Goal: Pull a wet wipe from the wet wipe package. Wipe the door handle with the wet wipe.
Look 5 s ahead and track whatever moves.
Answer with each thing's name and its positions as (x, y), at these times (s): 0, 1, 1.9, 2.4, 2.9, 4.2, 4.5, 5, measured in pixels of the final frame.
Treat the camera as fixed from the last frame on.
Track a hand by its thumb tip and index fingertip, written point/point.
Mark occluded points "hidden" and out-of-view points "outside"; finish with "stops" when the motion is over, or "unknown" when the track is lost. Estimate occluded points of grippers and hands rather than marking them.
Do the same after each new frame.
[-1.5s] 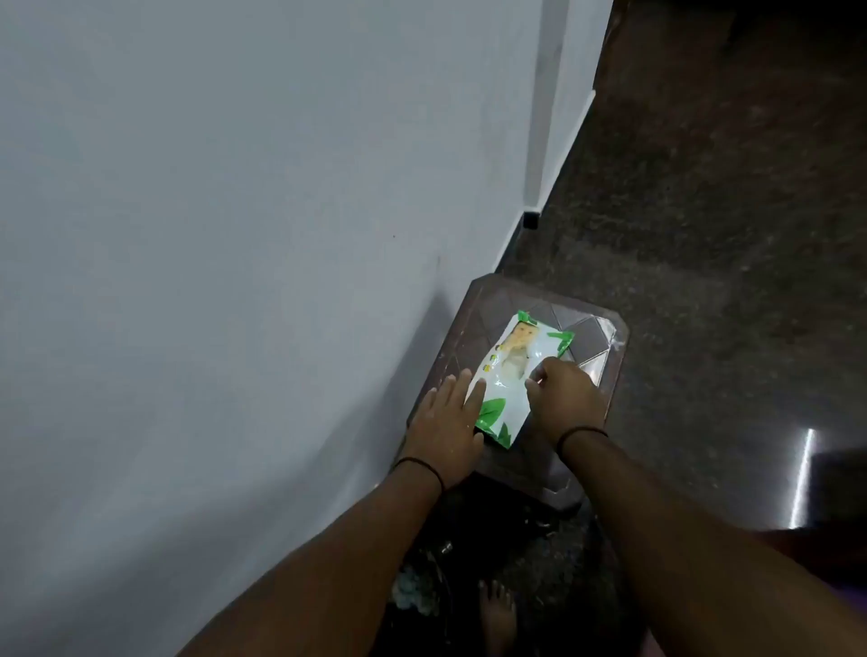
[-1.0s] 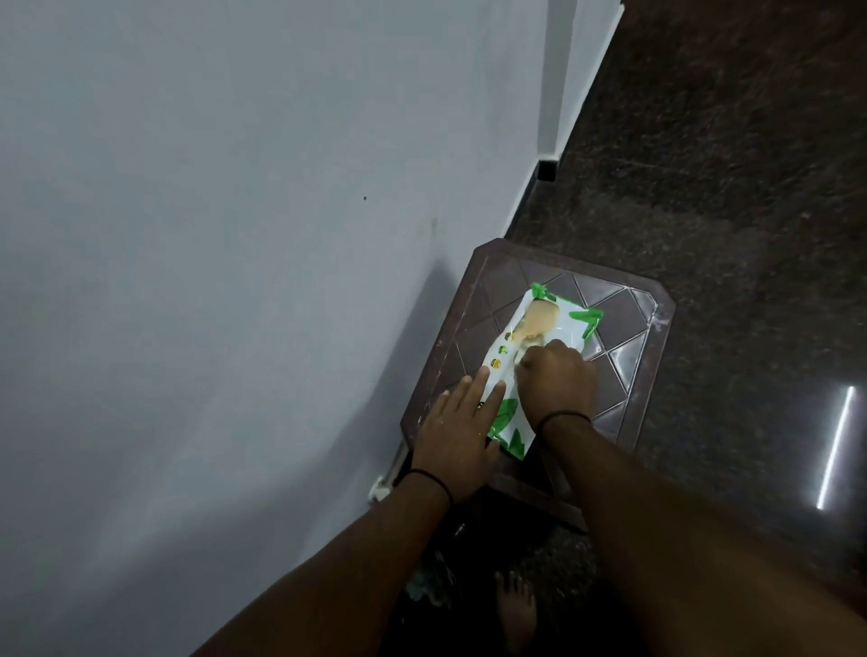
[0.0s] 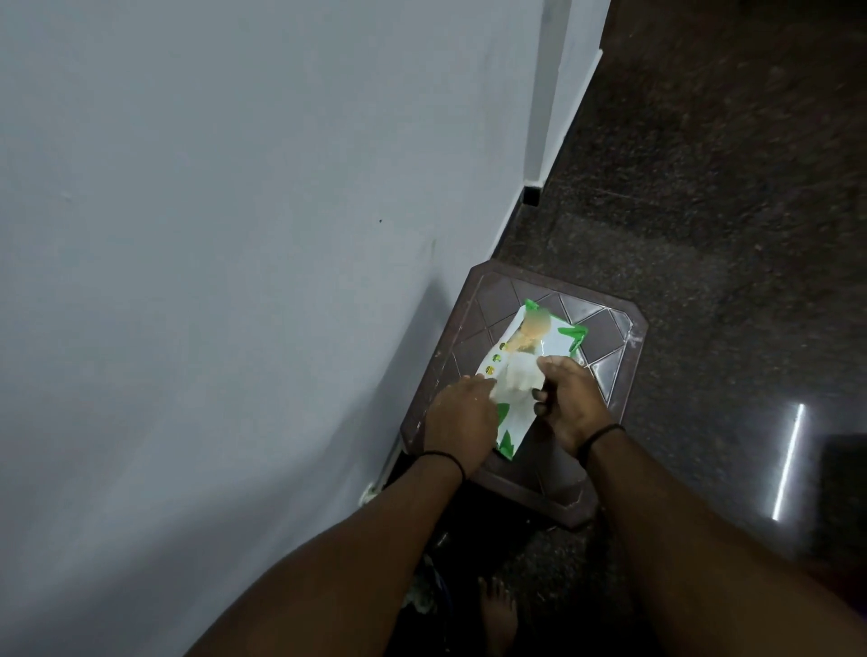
white wet wipe: (519, 375) (139, 389) hidden hidden hidden hidden hidden hidden
left hand: (492, 399)/(492, 376) (48, 376)/(125, 368) unknown
right hand: (538, 365)/(539, 365) (147, 356)/(169, 367) unknown

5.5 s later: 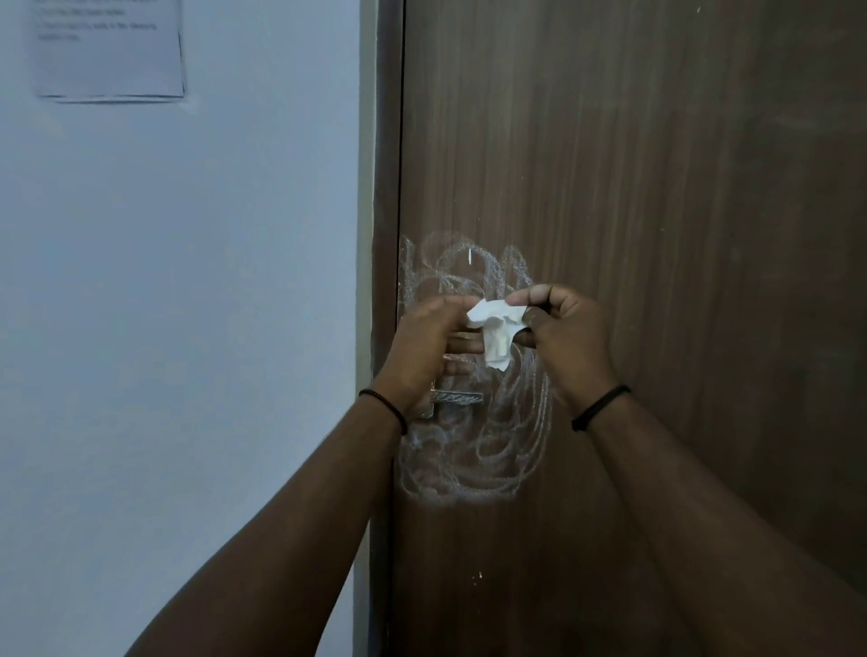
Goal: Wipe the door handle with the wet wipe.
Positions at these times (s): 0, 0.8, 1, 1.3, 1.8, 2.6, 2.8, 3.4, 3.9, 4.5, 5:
white wet wipe: (497, 329) (451, 357) (445, 367) (430, 374) (418, 342) (438, 355) (427, 351) (403, 349) (439, 356) (441, 377) (437, 369)
left hand: (465, 312)/(484, 311) (451, 366)/(447, 360) (446, 373)/(450, 368) (423, 369)/(423, 347) (416, 351)/(415, 350) (399, 368)/(412, 353) (398, 365)/(404, 345) (400, 367)/(395, 348) (399, 364)/(396, 348) (398, 364)/(399, 348) (399, 369)/(404, 355)
right hand: (528, 314)/(510, 306) (465, 355)/(457, 348) (453, 368)/(452, 362) (434, 375)/(428, 364) (423, 346)/(419, 332) (448, 356)/(442, 360) (439, 351)/(431, 358) (417, 349)/(412, 355) (440, 350)/(442, 357) (444, 369)/(440, 373) (442, 371)/(436, 374)

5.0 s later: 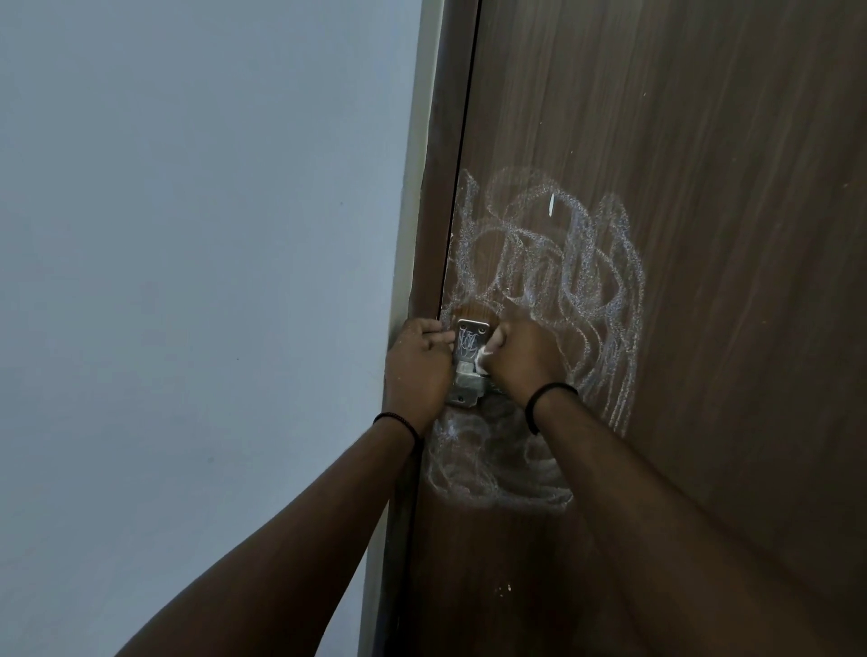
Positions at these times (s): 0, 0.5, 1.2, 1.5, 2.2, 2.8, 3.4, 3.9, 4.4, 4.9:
white wet wipe: (488, 350) (464, 314) (464, 308) (467, 309) (452, 339) (448, 369) (448, 368) (449, 406) (476, 414) (474, 433)
left hand: (441, 344)/(449, 327) (447, 319)/(460, 294) (453, 314)/(452, 299) (463, 313)/(458, 315) (450, 343)/(454, 340) (446, 371)/(450, 367) (442, 373)/(446, 369) (447, 408)/(448, 407) (473, 416)/(477, 414) (465, 436)/(474, 435)
right hand: (493, 352)/(487, 356) (486, 315)/(468, 312) (485, 323)/(466, 321) (491, 320)/(487, 313) (492, 330)/(483, 335) (491, 332)/(483, 337) (490, 331)/(484, 338) (491, 332)/(486, 341) (490, 331)/(484, 340) (505, 332)/(497, 341)

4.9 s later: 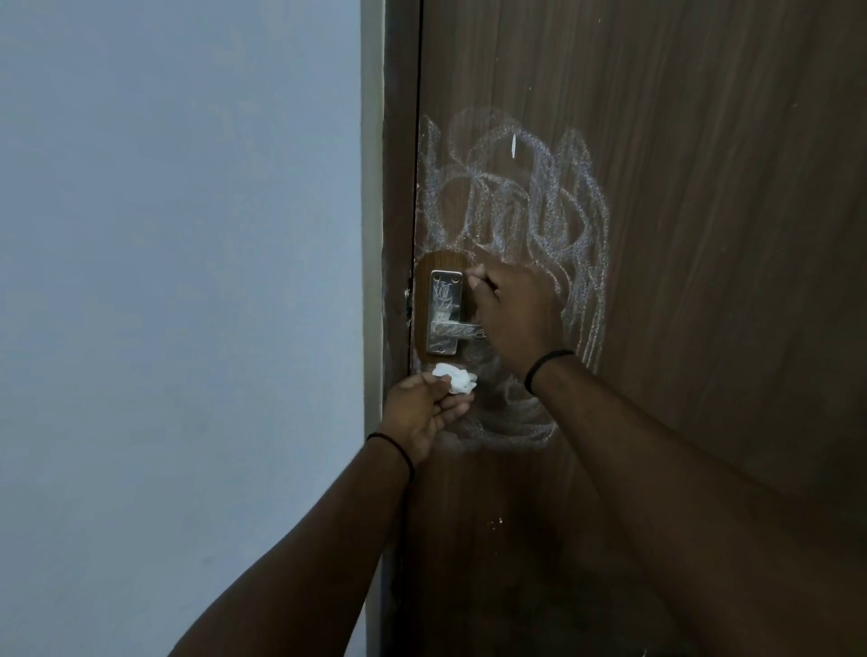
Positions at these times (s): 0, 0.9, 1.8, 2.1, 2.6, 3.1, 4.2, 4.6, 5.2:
white wet wipe: (455, 378) (466, 371) (463, 352) (467, 318) (459, 352) (455, 352) (449, 359) (441, 349) (434, 347)
left hand: (447, 382)/(456, 380) (455, 365)/(461, 367) (417, 365)/(425, 354) (428, 334)/(420, 310) (413, 326)/(420, 313) (406, 337)/(417, 326) (416, 365)/(422, 355) (410, 366)/(418, 355) (380, 336)/(404, 336)
right hand: (477, 276)/(470, 286) (483, 375)/(470, 366) (468, 351)/(471, 351) (465, 338)/(464, 345) (460, 353)/(462, 354) (452, 349)/(459, 348) (459, 363)/(454, 353) (442, 348)/(450, 348) (443, 336)/(451, 344)

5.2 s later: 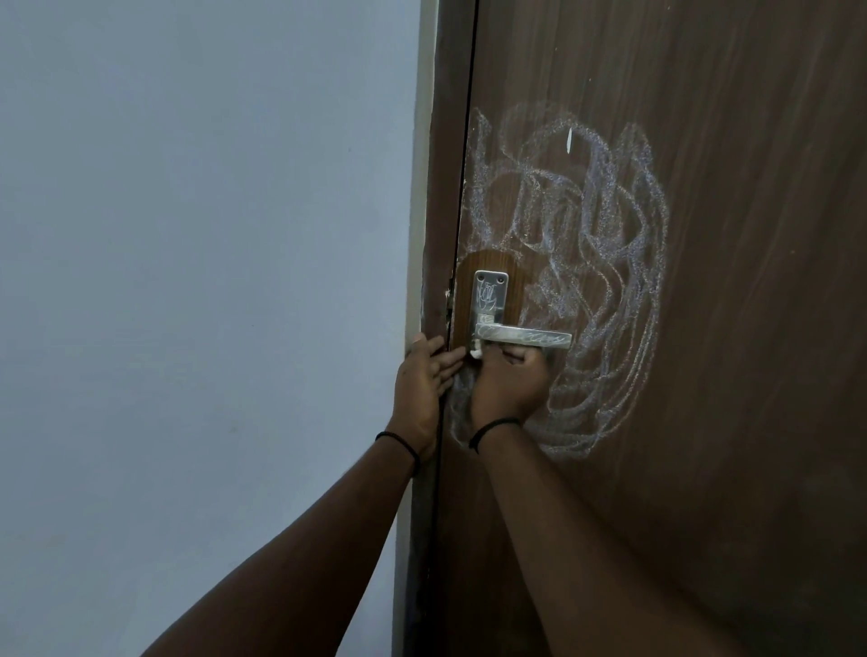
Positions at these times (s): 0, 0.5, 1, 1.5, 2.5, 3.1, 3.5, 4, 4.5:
white wet wipe: (475, 350) (465, 345) (505, 364) (482, 351) (490, 264) (476, 267) (489, 272) (484, 273) (479, 286)
left hand: (422, 337)/(444, 337) (425, 340)/(442, 339) (448, 353)/(468, 360) (484, 358)/(483, 347) (457, 292)/(480, 287) (455, 295)/(476, 291) (455, 301)/(470, 290) stops
right hand: (486, 339)/(495, 347) (467, 335)/(478, 347) (505, 357)/(518, 362) (494, 355)/(490, 342) (518, 267)/(501, 266) (497, 269)/(492, 276) (509, 282)/(495, 272) (495, 286)/(488, 281) (498, 289)/(491, 288)

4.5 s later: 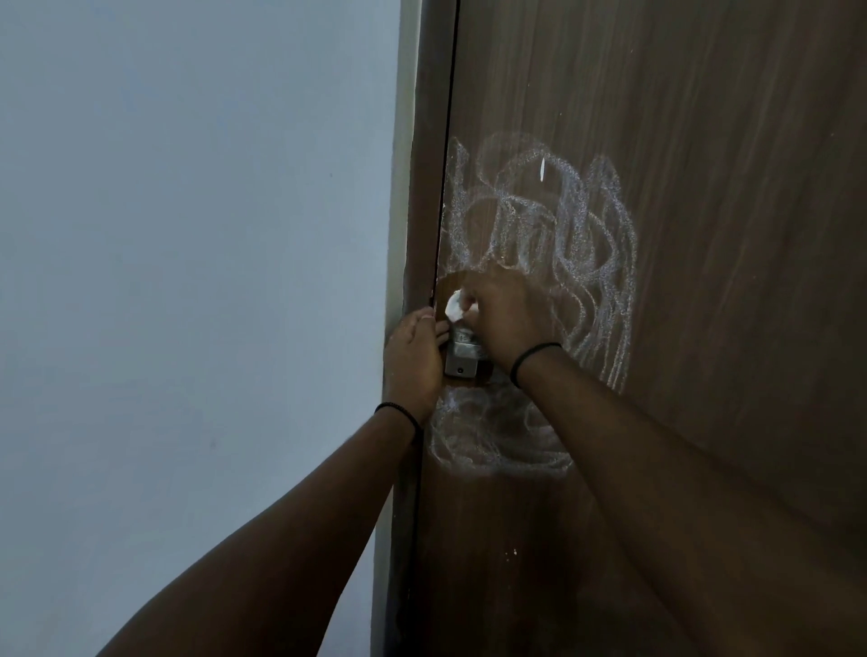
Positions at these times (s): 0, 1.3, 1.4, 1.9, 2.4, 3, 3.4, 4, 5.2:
white wet wipe: (457, 306) (465, 299) (482, 311) (479, 302) (479, 326) (469, 297) (468, 290) (459, 302) (468, 321)
left hand: (427, 318)/(447, 308) (438, 304)/(443, 280) (443, 303)/(448, 284) (437, 317)/(449, 295) (438, 321)/(445, 301) (436, 315)/(446, 300) (452, 286)/(457, 266) (450, 308)/(451, 303) (424, 328)/(439, 318)
right hand: (475, 309)/(468, 308) (475, 301)/(466, 308) (494, 312)/(487, 313) (488, 306)/(489, 298) (486, 319)/(485, 325) (485, 298)/(479, 306) (486, 291)/(474, 290) (502, 304)/(485, 295) (487, 322)/(470, 312)

